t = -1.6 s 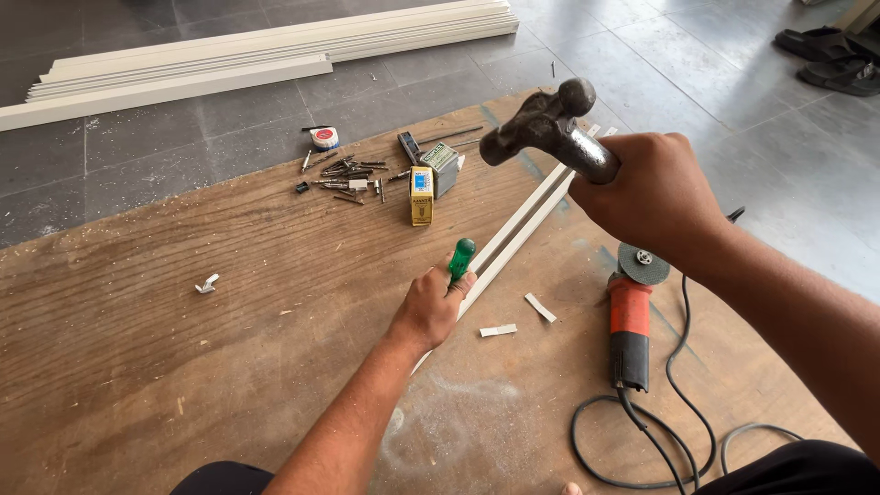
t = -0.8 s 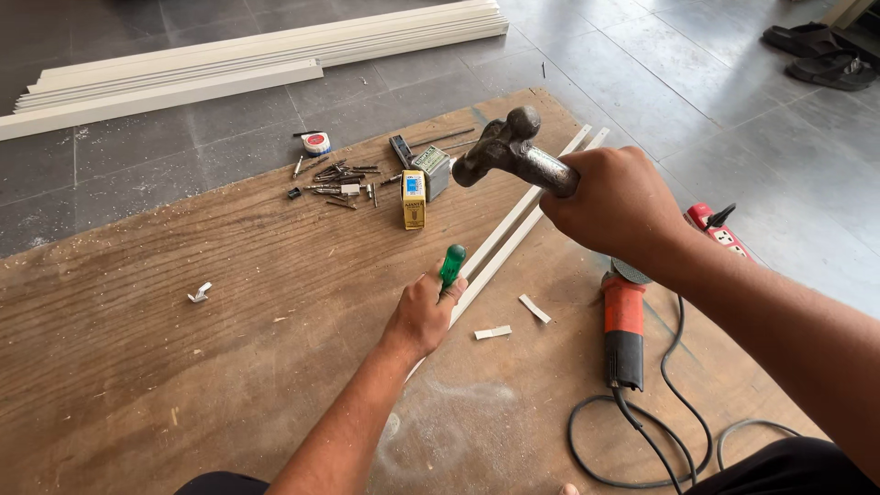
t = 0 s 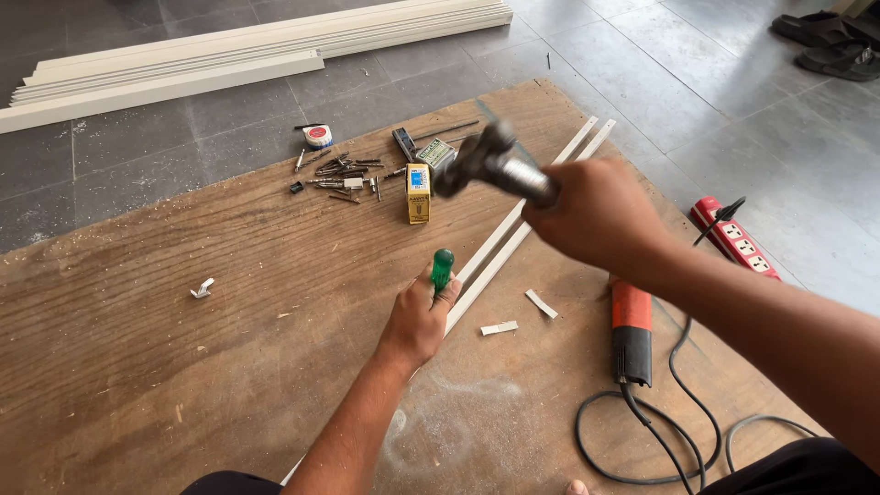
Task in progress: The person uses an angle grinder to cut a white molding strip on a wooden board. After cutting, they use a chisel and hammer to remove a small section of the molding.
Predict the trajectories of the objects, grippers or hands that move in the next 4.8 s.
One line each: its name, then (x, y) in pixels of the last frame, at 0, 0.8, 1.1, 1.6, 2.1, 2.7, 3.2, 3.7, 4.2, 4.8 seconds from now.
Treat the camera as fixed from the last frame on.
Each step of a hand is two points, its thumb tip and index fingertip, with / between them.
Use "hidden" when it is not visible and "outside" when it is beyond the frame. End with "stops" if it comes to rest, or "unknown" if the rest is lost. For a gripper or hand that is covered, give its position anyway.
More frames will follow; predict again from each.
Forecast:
ball-peen hammer with metal handle: (531, 182) (529, 201) (538, 195) (558, 193) (545, 200) (521, 211) (518, 214) (532, 208) (537, 215) (507, 225)
green-handled screwdriver used as chisel: (440, 279) (460, 262) (466, 245) (476, 238) (352, 373) (408, 308) (430, 273) (431, 268) (360, 404) (358, 408)
left hand: (454, 280)/(453, 286) (473, 263)/(463, 273) (481, 251)/(468, 259) (491, 237)/(479, 245) (362, 375)/(371, 381) (423, 299)/(417, 321) (452, 262)/(436, 275) (445, 260)/(441, 273) (362, 419)/(371, 415) (360, 421)/(367, 418)
right hand: (536, 209)/(539, 215) (544, 218)/(550, 216) (552, 213)/(556, 212) (572, 211)/(575, 209) (560, 219)/(562, 218) (536, 228)/(538, 226) (539, 232)/(542, 232) (549, 229)/(551, 227) (552, 236)/(557, 234) (529, 240)/(534, 246)

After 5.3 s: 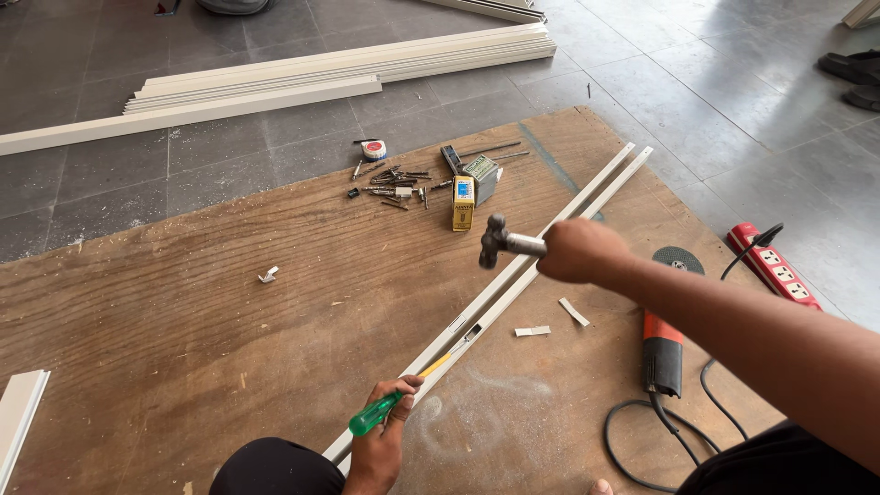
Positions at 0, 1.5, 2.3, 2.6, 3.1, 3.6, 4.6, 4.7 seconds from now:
ball-peen hammer with metal handle: (531, 246) hidden (546, 419) stops
green-handled screwdriver used as chisel: (404, 389) hidden (493, 340) (509, 293) (494, 362) (521, 329) (565, 227) (560, 229)
white molding strip with cut-out slot: (513, 293) (513, 293) (502, 298) (490, 294) (490, 294) (490, 294) (501, 288) (499, 288)
left hand: (408, 392)/(415, 393) (469, 358)/(461, 346) (451, 383)/(438, 336) (443, 381)/(439, 333) (439, 384)/(438, 337) (448, 378)/(441, 335) (453, 343)/(451, 329) (451, 339)/(449, 331)
right hand: (552, 260)/(561, 267) (483, 385)/(468, 357) (522, 354)/(533, 345) (551, 258)/(527, 278) (541, 415)/(541, 401) (571, 339)/(556, 332) (609, 247)/(599, 233) (602, 249)/(593, 235)

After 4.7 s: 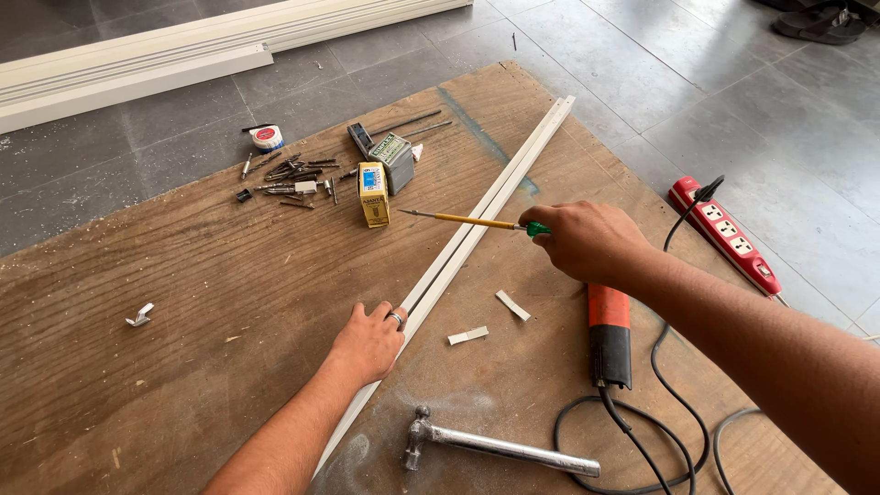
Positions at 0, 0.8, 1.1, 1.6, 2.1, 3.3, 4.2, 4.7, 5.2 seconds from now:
green-handled screwdriver used as chisel: (488, 223) (463, 314) (453, 306) (455, 292) (463, 296) (428, 303) (388, 315) (375, 282) (365, 268)
white molding strip with cut-out slot: (433, 293) (426, 298) (427, 294) (425, 292) (430, 292) (428, 305) (393, 318) stops
white molding strip with scored cuts: (421, 287) (416, 294) (417, 291) (417, 292) (422, 291) (424, 296) (410, 306) stops
left hand: (390, 353)/(388, 343) (388, 352)/(382, 330) (404, 348)/(386, 327) (410, 347)/(387, 325) (418, 354)/(381, 325) (389, 410)/(359, 369) (414, 332)/(380, 293) (403, 258)/(399, 279) (395, 249)/(384, 282)
right hand: (535, 241)/(526, 224) (508, 301)/(500, 291) (486, 287)/(487, 283) (489, 260)/(489, 263) (497, 267)/(490, 271) (450, 274)/(476, 280) (373, 295)/(383, 294) (420, 254)/(439, 239) (527, 458)/(523, 431)

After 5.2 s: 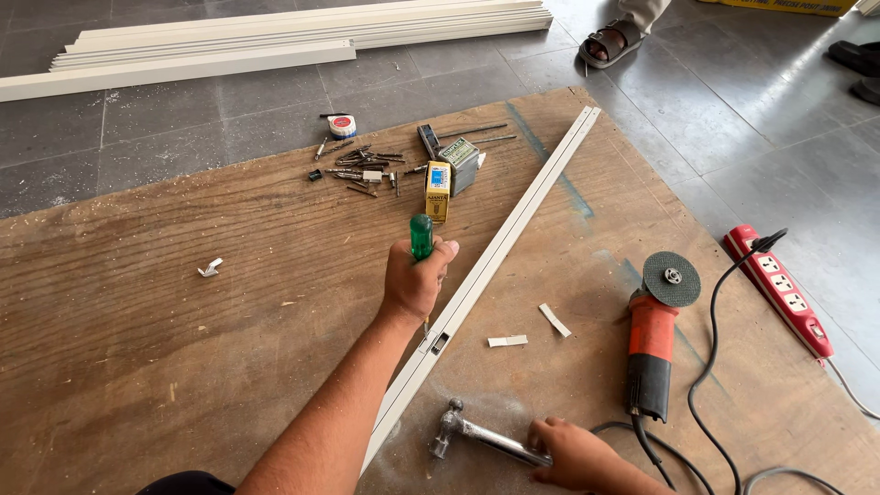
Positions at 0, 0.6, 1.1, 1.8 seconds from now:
ball-peen hammer with metal handle: (514, 447) (514, 449) (515, 449) (669, 160)
green-handled screwdriver used as chisel: (422, 257) (423, 261) (427, 262) (450, 259)
left hand: (453, 244)/(438, 274) (453, 248)/(438, 276) (456, 250)/(444, 278) (473, 256)/(456, 280)
right hand: (536, 475)/(535, 448) (540, 480)/(534, 449) (543, 478)/(536, 449) (656, 166)/(620, 165)

